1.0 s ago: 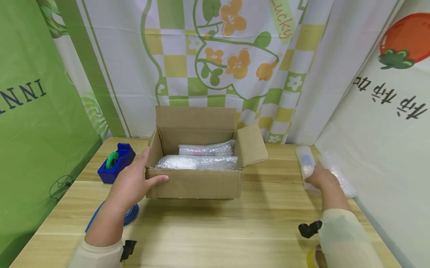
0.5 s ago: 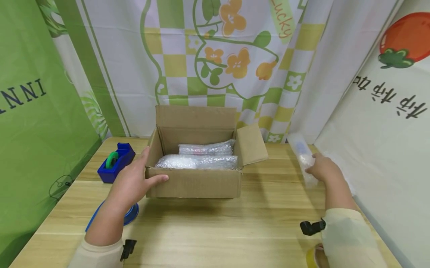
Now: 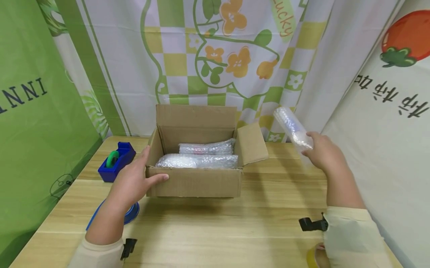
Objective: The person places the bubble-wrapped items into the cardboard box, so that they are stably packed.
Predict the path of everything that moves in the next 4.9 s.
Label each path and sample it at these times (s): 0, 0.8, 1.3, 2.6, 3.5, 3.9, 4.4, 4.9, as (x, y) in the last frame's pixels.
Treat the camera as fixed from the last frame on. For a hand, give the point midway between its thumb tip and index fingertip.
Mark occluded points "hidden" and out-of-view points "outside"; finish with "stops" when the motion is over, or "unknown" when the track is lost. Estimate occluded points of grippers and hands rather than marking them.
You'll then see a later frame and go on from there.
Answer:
bubble-wrapped bottle with blue label: (295, 132) (251, 109) (210, 116) (198, 147) stops
bubble-wrapped pink item: (338, 174) (338, 174) (338, 174) (338, 174) (338, 174) (338, 174) (335, 172) (329, 172)
right hand: (306, 142) (272, 122) (237, 123) (219, 146) (268, 119) (323, 136) (334, 170) (331, 170)

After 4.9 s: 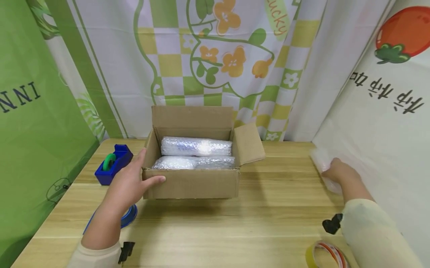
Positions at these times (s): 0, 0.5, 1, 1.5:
bubble-wrapped pink item: (327, 170) (298, 132) (266, 107) (213, 120)
right hand: (329, 167) (304, 136) (277, 119) (230, 127)

